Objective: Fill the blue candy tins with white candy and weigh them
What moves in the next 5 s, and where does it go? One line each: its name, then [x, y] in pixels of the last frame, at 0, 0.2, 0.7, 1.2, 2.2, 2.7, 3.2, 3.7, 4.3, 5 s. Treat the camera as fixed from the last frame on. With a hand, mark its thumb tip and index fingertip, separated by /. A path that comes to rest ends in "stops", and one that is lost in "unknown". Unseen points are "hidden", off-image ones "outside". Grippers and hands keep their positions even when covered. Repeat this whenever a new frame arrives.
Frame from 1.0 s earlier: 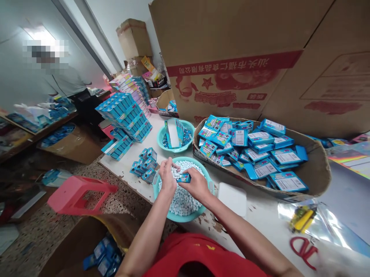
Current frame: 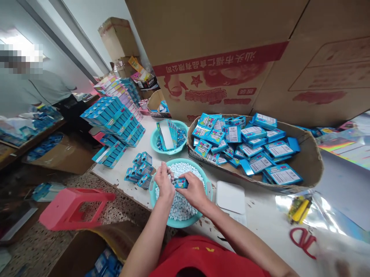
blue candy tin: [180, 183] [184, 184] [235, 191] [231, 192] stops
blue candy tin: hidden hidden hidden [247, 163] [213, 198] [177, 186] [186, 177] [183, 183] [179, 185] [184, 183]
left hand: [164, 160]/[166, 169] [169, 161]/[172, 170] [185, 184]/[182, 178] [191, 182]/[191, 176] [170, 172]/[171, 174] [177, 172]/[176, 172] [178, 168]/[176, 169] [162, 162]/[164, 169] [163, 165]/[165, 172] [171, 163]/[173, 167]
right hand: [179, 187]/[179, 178] [180, 187]/[180, 179] [231, 193]/[235, 186] [241, 164]/[249, 158] [214, 198]/[213, 191] [177, 178]/[185, 174] [179, 180]/[187, 170] [180, 188]/[180, 178] [177, 191]/[176, 182] [182, 187]/[183, 179]

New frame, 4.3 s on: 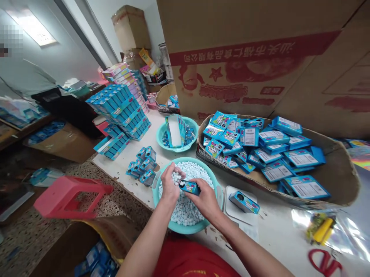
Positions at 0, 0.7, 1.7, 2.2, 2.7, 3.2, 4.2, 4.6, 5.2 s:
blue candy tin: [189, 187] [195, 185] [212, 181] [217, 186] [199, 190] [198, 188] [196, 188] [200, 189] [234, 189]
left hand: [174, 162]/[175, 170] [184, 161]/[185, 165] [183, 171]/[183, 173] [191, 179]/[191, 181] [183, 166]/[183, 171] [183, 161]/[184, 169] [188, 163]/[187, 170] [185, 163]/[182, 169] [182, 172]/[180, 175]
right hand: [187, 193]/[186, 183] [193, 190]/[194, 180] [211, 188]/[213, 177] [214, 190]/[218, 181] [196, 194]/[197, 184] [196, 192]/[197, 181] [194, 193]/[193, 183] [199, 195]/[199, 184] [235, 197]/[237, 184]

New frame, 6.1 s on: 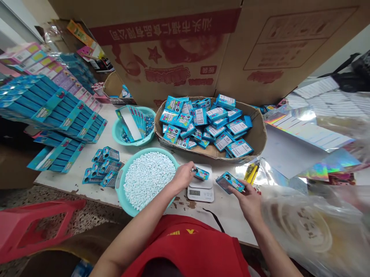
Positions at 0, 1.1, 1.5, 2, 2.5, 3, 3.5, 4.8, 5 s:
blue candy tin: [200, 174] [174, 160] [117, 156] [122, 159] stops
blue candy tin: [231, 183] [207, 178] [197, 174] [197, 174] [196, 172] [162, 179] [166, 178] [197, 177] [197, 177]
blue candy tin: [239, 149] [239, 149] [239, 149] [239, 149] [239, 149] [239, 149] [239, 149] [241, 144] [235, 138]
left hand: [192, 173]/[195, 170] [166, 164]/[165, 167] [115, 158]/[113, 160] [156, 168]/[155, 166] [139, 167]/[143, 171] [137, 158]/[145, 170] [133, 158]/[141, 169] [154, 167]/[153, 168] [142, 165]/[144, 166]
right hand: [229, 186]/[235, 181] [207, 180]/[212, 175] [209, 175]/[212, 170] [216, 176]/[218, 175] [192, 173]/[196, 167] [160, 184]/[159, 175] [165, 183]/[165, 174] [239, 153]/[233, 143] [229, 143]/[236, 135]

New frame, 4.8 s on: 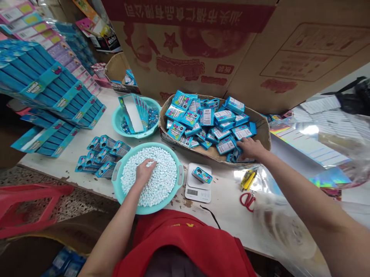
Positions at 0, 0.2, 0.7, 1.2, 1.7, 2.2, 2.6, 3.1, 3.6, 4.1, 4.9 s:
blue candy tin: [246, 150] [244, 144] [160, 175] [155, 175] [158, 169] [157, 170] [156, 170] [164, 171] [162, 168] [151, 177] [149, 173]
left hand: [155, 162]/[154, 163] [144, 159]/[146, 160] [130, 154]/[135, 159] [133, 154]/[134, 157] [139, 150]/[140, 154] [139, 150]/[139, 151] [139, 151]/[144, 152] [144, 157]/[146, 156] [156, 164]/[155, 165] [135, 157]/[136, 161] [134, 154]/[136, 157]
right hand: [242, 158]/[238, 147] [237, 148]/[244, 141] [158, 179]/[160, 170] [154, 179]/[154, 170] [155, 174]/[156, 165] [155, 175]/[156, 165] [154, 175]/[155, 165] [167, 174]/[170, 164] [165, 170]/[170, 163] [153, 180]/[153, 172] [152, 178]/[153, 170]

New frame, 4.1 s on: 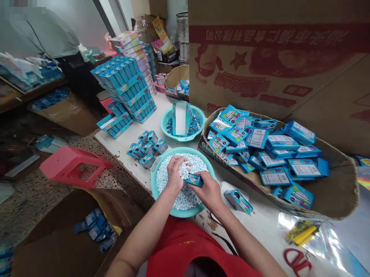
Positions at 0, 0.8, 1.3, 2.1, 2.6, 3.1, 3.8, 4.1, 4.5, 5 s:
blue candy tin: [239, 201] [239, 201] [239, 201] [239, 201] [239, 201] [239, 201] [215, 183] [218, 182] [222, 183] [246, 198]
blue candy tin: [194, 180] [194, 176] [194, 178] [194, 179] [289, 222] [267, 223] [275, 234] stops
left hand: [184, 157]/[182, 160] [183, 153]/[182, 157] [184, 154]/[183, 157] [181, 150]/[181, 156] [184, 163]/[184, 167] [195, 165]/[192, 168] [203, 163]/[207, 172] [205, 163]/[209, 172] [215, 173]/[213, 172] [197, 165]/[197, 166]
right hand: [191, 183]/[193, 176] [191, 180]/[194, 174] [191, 181]/[193, 174] [193, 184]/[198, 175] [292, 224]/[306, 223] [251, 216]/[272, 212] [214, 186]/[217, 179] [215, 185]/[218, 178] [219, 185]/[223, 179] [247, 202]/[254, 199]

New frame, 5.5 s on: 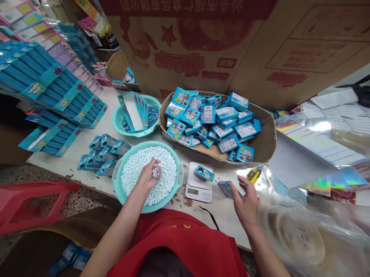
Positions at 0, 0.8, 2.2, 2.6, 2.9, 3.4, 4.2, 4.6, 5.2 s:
blue candy tin: [204, 174] [208, 174] [207, 172] [202, 166] [121, 141] [78, 155] stops
blue candy tin: [228, 189] [230, 191] [230, 190] [233, 190] [209, 181] [206, 177] stops
blue candy tin: hidden hidden hidden hidden hidden hidden [228, 118] [270, 140] hidden
left hand: [156, 156]/[159, 161] [207, 171]/[203, 171] [204, 170]/[202, 166] [193, 170]/[192, 171] [118, 149]/[119, 149] [81, 154]/[78, 163] [153, 167]/[154, 168] [155, 162]/[156, 164] [202, 172]/[207, 174]
right hand: [231, 183]/[237, 177] [230, 191]/[234, 188] [229, 190]/[233, 187] [228, 190]/[234, 188] [208, 183]/[213, 178] [217, 160]/[222, 153] [222, 126]/[225, 112] [254, 140]/[262, 132] unknown

